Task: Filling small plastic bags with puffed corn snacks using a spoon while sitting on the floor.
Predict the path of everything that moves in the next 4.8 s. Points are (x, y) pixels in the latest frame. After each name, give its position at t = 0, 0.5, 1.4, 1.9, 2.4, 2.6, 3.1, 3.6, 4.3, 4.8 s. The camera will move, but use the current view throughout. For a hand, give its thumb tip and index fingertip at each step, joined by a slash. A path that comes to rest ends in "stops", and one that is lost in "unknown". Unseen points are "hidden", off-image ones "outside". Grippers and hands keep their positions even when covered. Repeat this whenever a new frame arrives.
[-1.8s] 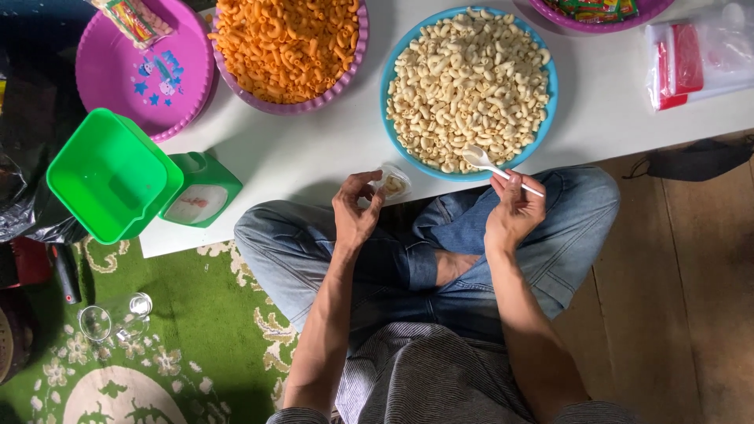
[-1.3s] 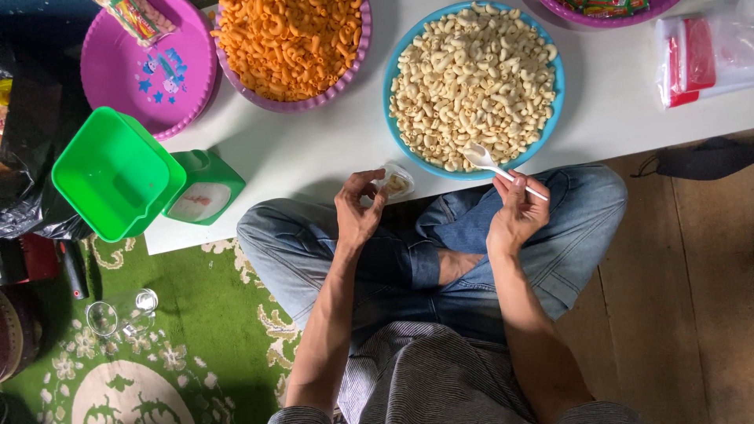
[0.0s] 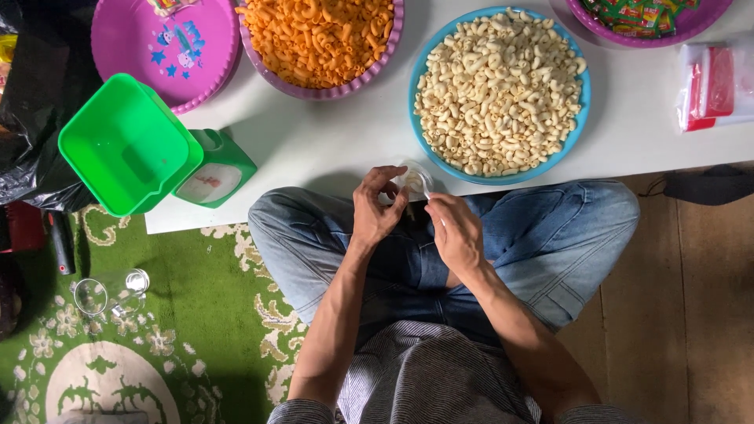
white plastic spoon: (429, 196) (438, 200) (503, 181) (500, 184) (501, 186) (498, 183) (499, 183) (499, 183) (500, 181) (499, 175)
right hand: (427, 206)/(426, 202) (438, 208)/(437, 203) (517, 173)/(513, 177) (510, 182)/(505, 181) (512, 182)/(506, 184) (502, 178)/(500, 177) (506, 182)/(501, 181) (514, 188)/(511, 185) (516, 190)/(515, 185) (516, 182)/(516, 178)

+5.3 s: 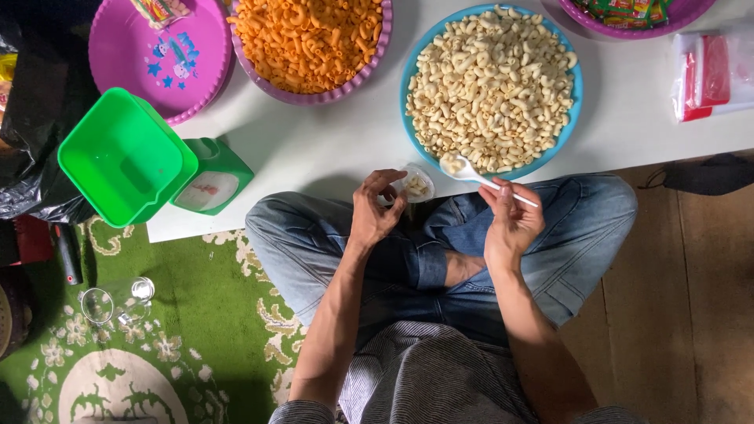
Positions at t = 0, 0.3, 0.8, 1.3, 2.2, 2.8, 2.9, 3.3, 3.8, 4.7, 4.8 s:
white plastic spoon: (488, 183) (457, 196) (445, 200) (534, 118) (489, 105) (487, 145) (488, 152) (494, 166) (512, 189) (500, 179) (502, 180)
right hand: (507, 186)/(508, 182) (475, 199)/(473, 195) (449, 208)/(448, 205) (542, 124)/(542, 116) (489, 134)/(481, 129) (486, 176)/(478, 169) (487, 183)/(477, 175) (493, 192)/(486, 185) (525, 188)/(519, 183) (515, 181)/(505, 176) (519, 185)/(510, 178)

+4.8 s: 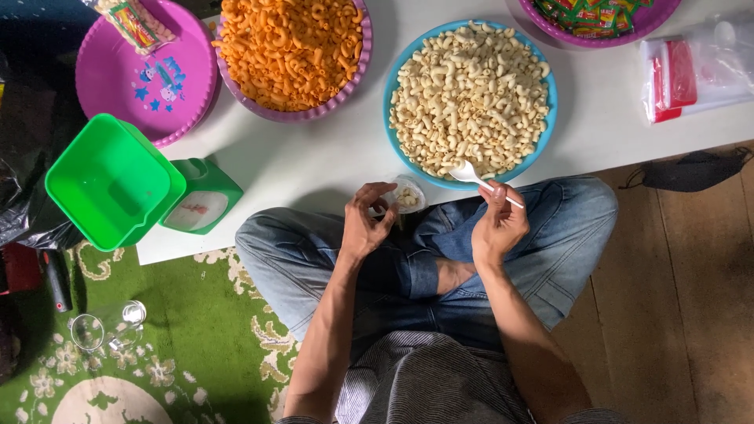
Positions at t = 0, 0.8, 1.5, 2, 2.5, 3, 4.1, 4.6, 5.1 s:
white plastic spoon: (485, 185) (491, 189) (431, 209) (441, 208) (479, 190) (470, 183) (476, 176) (476, 206) (466, 208)
small clear plastic bag: (405, 196) (406, 196) (402, 196) (401, 193) (400, 195) (402, 194) (404, 195) (423, 199) (442, 203)
left hand: (394, 202)/(396, 183) (393, 201)/(396, 183) (391, 200)/(395, 183) (389, 199)/(391, 180) (393, 203)/(393, 183) (392, 203)/(394, 184) (395, 205)/(397, 184) (413, 205)/(414, 184) (438, 204)/(437, 185)
right hand: (502, 189)/(493, 183) (513, 193)/(505, 189) (439, 217)/(437, 212) (452, 217)/(449, 209) (495, 185)/(487, 186) (479, 181)/(475, 176) (493, 179)/(484, 174) (494, 213)/(489, 206) (473, 231)/(469, 226)

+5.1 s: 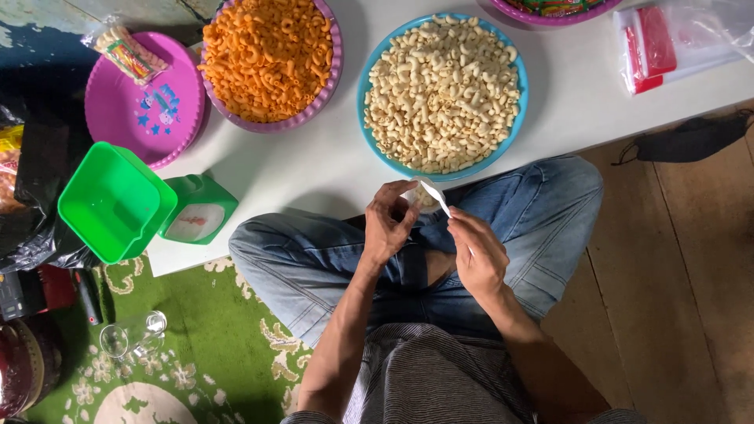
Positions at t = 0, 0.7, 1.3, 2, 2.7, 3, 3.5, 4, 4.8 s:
white plastic spoon: (441, 200) (481, 173) (481, 170) (481, 168) (471, 173) (467, 179) (468, 182) (443, 185) (373, 200)
small clear plastic bag: (423, 198) (428, 200) (417, 194) (400, 189) (387, 211) (360, 191) (366, 188) (368, 189) (357, 192)
blue bowl of pale puffed snacks: (443, 97) (443, 97) (443, 97) (437, 102) (421, 111) stops
left hand: (418, 199)/(417, 180) (421, 208)/(418, 188) (407, 199)/(404, 180) (395, 192)/(389, 172) (382, 214)/(379, 194) (355, 200)/(348, 180) (359, 194)/(350, 179) (364, 196)/(356, 180) (348, 192)/(350, 179)
right hand: (450, 222)/(445, 218) (488, 171)/(488, 170) (490, 169)/(493, 166) (488, 165)/(483, 163) (476, 166)/(478, 162) (473, 175)/(470, 174) (478, 180)/(475, 176) (455, 183)/(450, 179) (370, 206)/(370, 203)

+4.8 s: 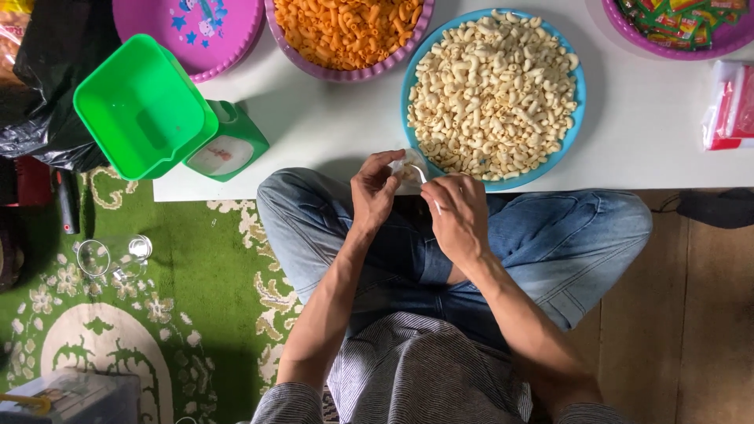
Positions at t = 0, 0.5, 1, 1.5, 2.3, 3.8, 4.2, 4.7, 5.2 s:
white plastic spoon: (425, 183) (500, 174) (506, 178) (497, 179) (496, 179) (495, 179) (494, 171) (492, 184) (435, 191)
right hand: (420, 189)/(421, 185) (506, 174)/(502, 169) (513, 173)/(510, 173) (502, 177)/(497, 173) (502, 182)/(500, 175) (501, 186)/(498, 178) (500, 174)/(498, 167) (499, 191)/(497, 184) (434, 199)/(432, 192)

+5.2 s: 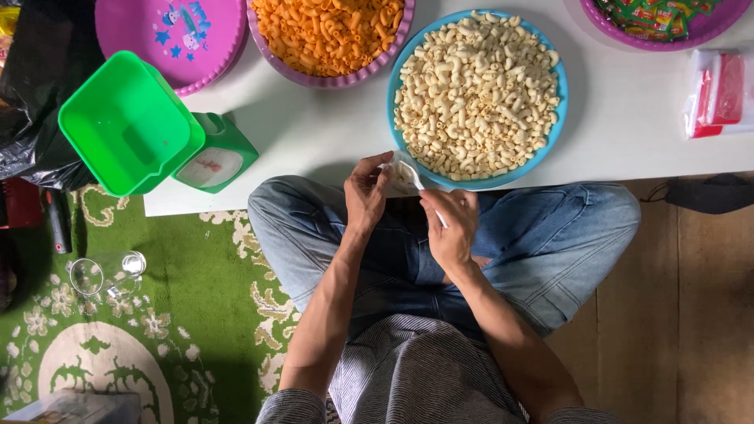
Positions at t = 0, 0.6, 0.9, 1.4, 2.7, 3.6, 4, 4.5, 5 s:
white plastic spoon: (422, 191) (414, 184) (441, 184) (465, 175) (446, 167) (458, 168) (455, 166) (471, 169) (434, 191)
right hand: (421, 199)/(418, 192) (413, 203)/(403, 194) (444, 192)/(439, 184) (468, 175)/(464, 169) (439, 175)/(437, 170) (461, 171)/(455, 164) (456, 168)/(451, 162) (477, 168)/(469, 163) (433, 198)/(430, 189)

